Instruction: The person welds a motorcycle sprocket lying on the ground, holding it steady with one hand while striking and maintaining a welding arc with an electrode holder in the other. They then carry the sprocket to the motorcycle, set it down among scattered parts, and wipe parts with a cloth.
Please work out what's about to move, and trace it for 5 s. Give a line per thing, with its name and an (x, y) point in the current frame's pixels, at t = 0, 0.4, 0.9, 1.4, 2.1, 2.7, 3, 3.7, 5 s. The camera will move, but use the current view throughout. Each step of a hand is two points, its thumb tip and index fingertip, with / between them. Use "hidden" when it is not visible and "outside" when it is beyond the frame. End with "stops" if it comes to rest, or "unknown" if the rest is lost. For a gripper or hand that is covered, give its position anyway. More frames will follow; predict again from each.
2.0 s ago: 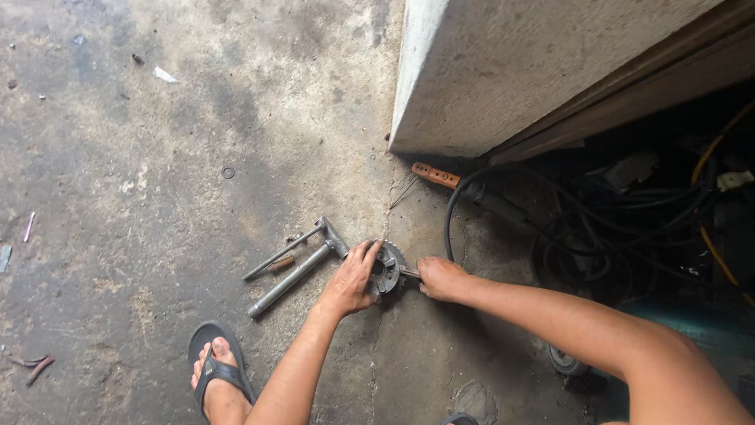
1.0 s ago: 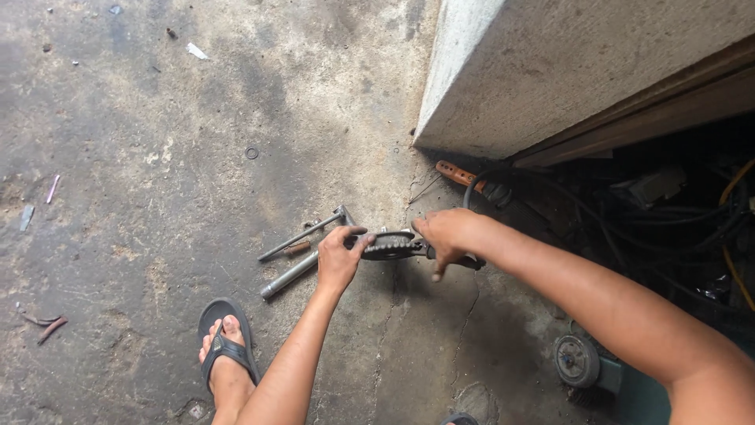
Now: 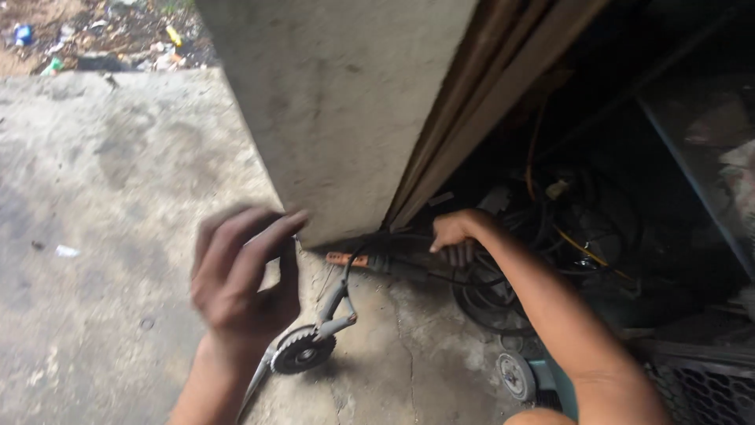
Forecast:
round metal sprocket: (302, 351) (302, 351) (302, 351) (302, 351) (302, 351) (305, 332) (285, 309) (277, 312) (277, 312)
grey-handled welding ground clamp: (335, 313) (335, 313) (335, 313) (335, 313) (335, 313) (349, 300) (323, 275) (314, 287) (314, 287)
orange electrode holder: (357, 261) (357, 261) (357, 261) (357, 261) (387, 272) (420, 354) (380, 336) (313, 325) (312, 328)
left hand: (285, 228)/(295, 213) (412, 56)/(431, 4) (423, 69)/(451, 21) (424, 71)/(439, 37) (299, 316)/(291, 303) (302, 326)/(301, 321) (271, 297)/(277, 294) (258, 308)/(259, 300) (251, 308)/(257, 300)
right hand: (432, 249)/(446, 253) (451, 169)/(458, 174) (433, 105)/(441, 112) (457, 143)/(466, 153) (410, 281)/(416, 261) (449, 364)/(441, 316) (420, 372)/(417, 309) (338, 357)/(342, 317) (343, 360)/(334, 319)

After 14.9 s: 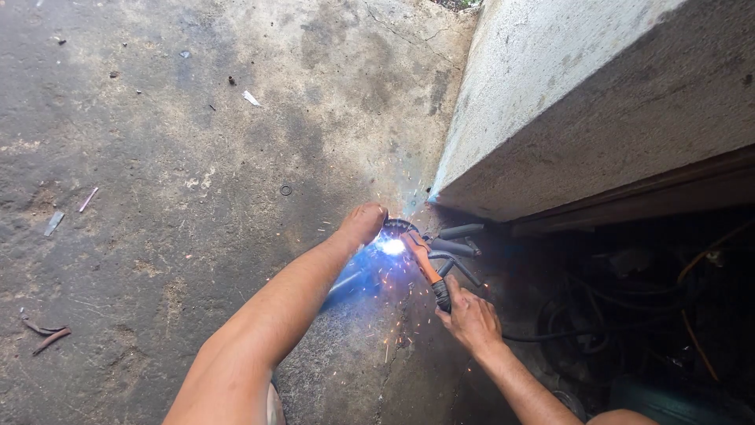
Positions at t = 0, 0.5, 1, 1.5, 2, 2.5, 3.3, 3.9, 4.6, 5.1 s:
round metal sprocket: (394, 241) (393, 241) (394, 241) (394, 242) (394, 241) (395, 242) (392, 248) (378, 253) (380, 263) (382, 264)
grey-handled welding ground clamp: (452, 240) (452, 240) (452, 240) (452, 240) (452, 240) (452, 240) (442, 255) (415, 208) (402, 215) (403, 215)
orange electrode holder: (429, 270) (430, 270) (428, 269) (428, 270) (428, 270) (436, 268) (471, 264) (451, 270) (426, 301) (424, 302)
left hand: (378, 223)/(381, 222) (377, 224)/(380, 221) (374, 228)/(379, 221) (378, 221)/(382, 221) (379, 222)/(383, 222) (378, 226)/(378, 221) (372, 237)/(367, 232) (355, 249)/(355, 257) (357, 263)/(358, 270) (359, 267)/(362, 273)
right hand: (438, 313)/(450, 279) (438, 311)/(451, 275) (438, 313)/(450, 281) (437, 311)/(449, 282) (438, 313)/(449, 276) (443, 310)/(457, 277) (475, 309)/(493, 283) (455, 314)/(471, 286) (433, 334)/(446, 303) (430, 335)/(445, 301)

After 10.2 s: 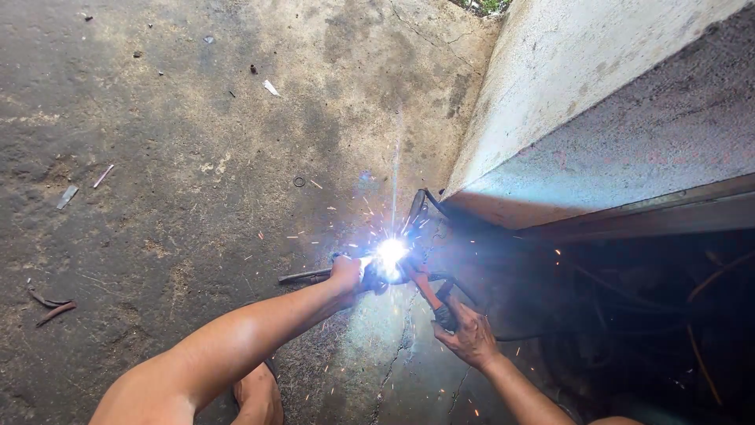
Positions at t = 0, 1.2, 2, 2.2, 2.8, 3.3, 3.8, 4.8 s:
orange electrode holder: (429, 295) (435, 290) (434, 288) (434, 288) (433, 288) (442, 283) (439, 282) (430, 284)
right hand: (434, 326)/(445, 297) (442, 319)/(456, 287) (441, 318)/(454, 287) (439, 316)/(453, 286) (437, 318)/(452, 284) (444, 312)/(460, 285) (444, 315)/(461, 285) (435, 316)/(452, 288)

